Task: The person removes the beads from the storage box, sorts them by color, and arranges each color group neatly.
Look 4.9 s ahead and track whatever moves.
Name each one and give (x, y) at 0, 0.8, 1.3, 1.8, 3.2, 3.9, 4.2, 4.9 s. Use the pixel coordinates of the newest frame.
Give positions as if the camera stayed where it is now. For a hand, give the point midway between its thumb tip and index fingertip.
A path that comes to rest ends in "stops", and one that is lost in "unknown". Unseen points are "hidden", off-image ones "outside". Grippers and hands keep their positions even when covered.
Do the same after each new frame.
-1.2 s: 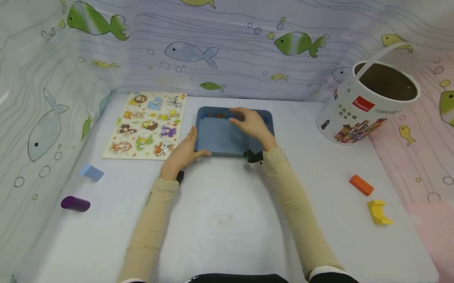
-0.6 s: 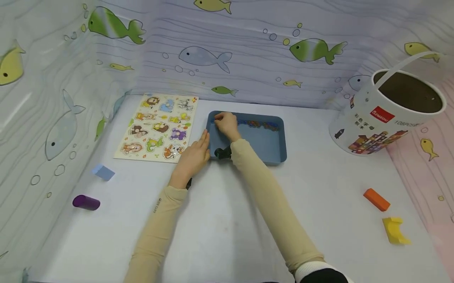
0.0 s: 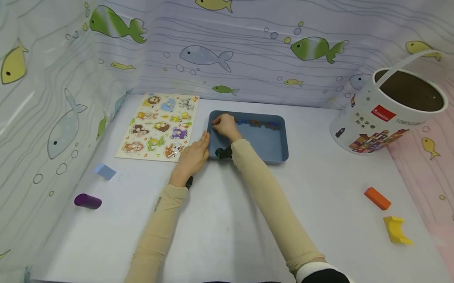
blue glass bead: (214, 126) (210, 155) (199, 180) stops
blue glass bead: hidden hidden hidden hidden hidden hidden (215, 126) (210, 172)
right hand: (209, 125) (204, 155) (194, 182) (205, 151) (208, 123) (210, 123) (210, 125) (206, 172)

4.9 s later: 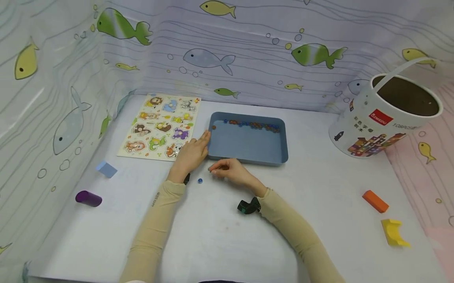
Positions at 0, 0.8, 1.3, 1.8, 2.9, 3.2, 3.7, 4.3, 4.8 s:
blue glass bead: (211, 172) (209, 183) stops
amber glass bead: (214, 127) (214, 127) (214, 127) (214, 127) (215, 135) (217, 143) (197, 185) (195, 205) (196, 204)
right hand: (206, 171) (206, 173) (216, 126) (213, 122) (210, 136) (211, 145) (194, 185) (189, 207) (191, 196)

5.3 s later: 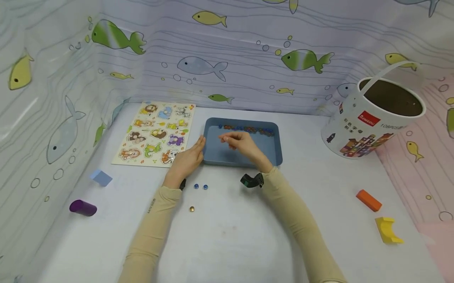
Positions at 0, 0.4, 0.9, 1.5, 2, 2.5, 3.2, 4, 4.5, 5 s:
blue glass bead: (221, 127) (221, 127) hidden hidden (209, 128) (213, 135) (216, 173) (216, 189) stops
right hand: (217, 138) (221, 120) (219, 122) (205, 129) (204, 126) (209, 133) (212, 173) (209, 185) (223, 146) (222, 123)

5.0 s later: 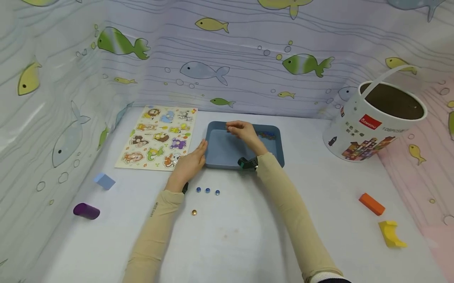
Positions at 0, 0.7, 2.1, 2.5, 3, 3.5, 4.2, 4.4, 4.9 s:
amber glass bead: (228, 130) (228, 131) (219, 147) (205, 195) (205, 212) (203, 215) stops
right hand: (224, 126) (223, 130) (214, 148) (200, 196) (199, 215) (197, 217) (224, 149) (233, 128) (230, 129)

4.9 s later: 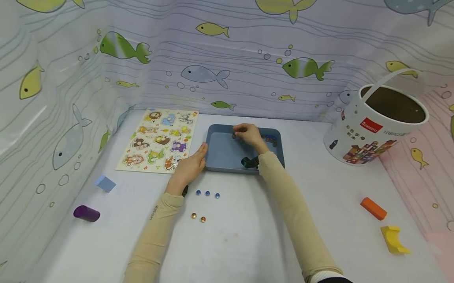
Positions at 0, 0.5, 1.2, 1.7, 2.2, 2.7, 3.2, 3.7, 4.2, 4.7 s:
amber glass bead: (233, 136) (233, 138) (222, 160) (212, 208) (213, 219) stops
amber glass bead: hidden hidden hidden (235, 134) (235, 134) (235, 134) (235, 134) (234, 136) (233, 137) (226, 142)
right hand: (230, 131) (228, 137) (216, 160) (208, 211) (207, 214) (227, 166) (238, 131) (230, 133) (230, 138) (222, 142)

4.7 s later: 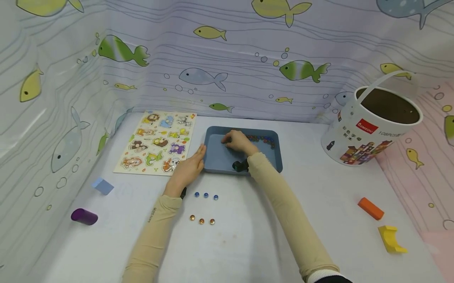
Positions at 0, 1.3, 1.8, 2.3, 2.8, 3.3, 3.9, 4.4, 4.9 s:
amber glass bead: (224, 144) (222, 211) (222, 222) stops
right hand: (220, 144) (217, 211) (214, 225) (225, 179) (234, 131) (230, 131) (229, 136) (228, 137) (231, 142)

